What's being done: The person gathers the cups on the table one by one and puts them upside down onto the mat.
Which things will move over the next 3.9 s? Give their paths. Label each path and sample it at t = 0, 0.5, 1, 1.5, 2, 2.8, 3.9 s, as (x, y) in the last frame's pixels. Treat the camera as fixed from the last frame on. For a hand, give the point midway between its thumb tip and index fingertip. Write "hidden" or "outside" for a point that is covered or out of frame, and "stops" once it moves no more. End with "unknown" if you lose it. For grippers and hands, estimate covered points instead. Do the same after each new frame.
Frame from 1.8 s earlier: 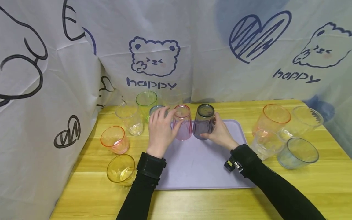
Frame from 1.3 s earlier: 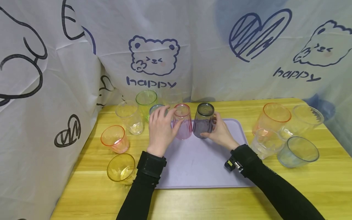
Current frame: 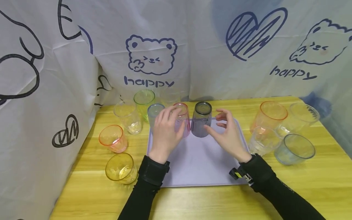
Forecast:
tall pink cup: (268, 119) (268, 119) (268, 119) (267, 117) (266, 117) (259, 114) (254, 101)
left hand: (182, 115) (208, 116) (225, 121) (227, 125) (226, 126) (228, 128) (219, 122)
right hand: (209, 119) (228, 117) (251, 103) (259, 108) (258, 110) (249, 106) (250, 99)

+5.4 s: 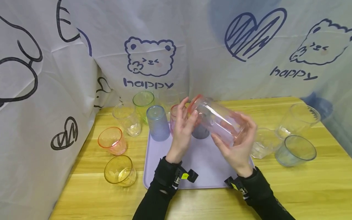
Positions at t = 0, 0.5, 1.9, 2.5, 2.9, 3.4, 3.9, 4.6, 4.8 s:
tall pink cup: (218, 121) (211, 125) (207, 124) (211, 127) (221, 123) (231, 118) (228, 118) (223, 120) (224, 120)
left hand: (191, 105) (191, 106) (207, 117) (213, 119) (206, 114) (198, 116) (199, 118) stops
right hand: (222, 123) (216, 129) (204, 131) (206, 132) (213, 126) (224, 120) (222, 120) (217, 122) (219, 122)

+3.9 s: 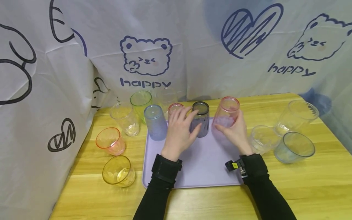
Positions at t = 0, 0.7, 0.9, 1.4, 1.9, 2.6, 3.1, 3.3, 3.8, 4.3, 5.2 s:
right hand: (220, 118) (215, 120) (217, 120) (220, 122) (220, 121) (216, 119) (217, 118) (219, 114) (221, 108) (199, 115) (158, 122)

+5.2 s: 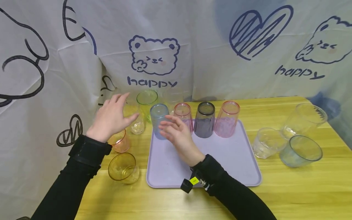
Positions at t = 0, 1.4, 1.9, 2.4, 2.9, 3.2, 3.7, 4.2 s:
tall clear cup: (134, 120) (129, 118) (124, 110) (126, 97) (152, 99) (172, 105) (190, 115) (198, 119)
left hand: (135, 104) (133, 108) (127, 102) (124, 92) (145, 94) (164, 103) (177, 111) (185, 114)
right hand: (164, 121) (155, 129) (157, 129) (165, 125) (182, 122) (197, 118) (209, 112) (210, 112)

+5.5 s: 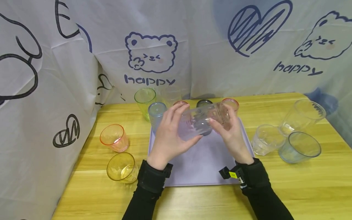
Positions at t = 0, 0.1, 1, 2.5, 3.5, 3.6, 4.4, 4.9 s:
tall clear cup: (202, 120) (203, 121) (203, 125) (175, 127) (160, 139) stops
left hand: (193, 121) (194, 121) (198, 128) (178, 127) (162, 134) (161, 132) (158, 128) (158, 128)
right hand: (209, 113) (208, 114) (200, 121) (204, 115) (191, 124) (189, 125) (170, 144) (169, 144)

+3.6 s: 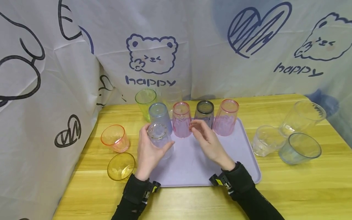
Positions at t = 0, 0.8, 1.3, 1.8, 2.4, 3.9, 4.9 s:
green cup: (146, 104) (146, 104) (146, 104) (146, 104) (146, 104) (148, 104) (136, 111)
left hand: (162, 132) (158, 128) (158, 128) (159, 126) (149, 121) (152, 92) (139, 101)
right hand: (189, 126) (170, 144) (170, 144) (175, 139) (185, 129) (171, 109) (169, 110)

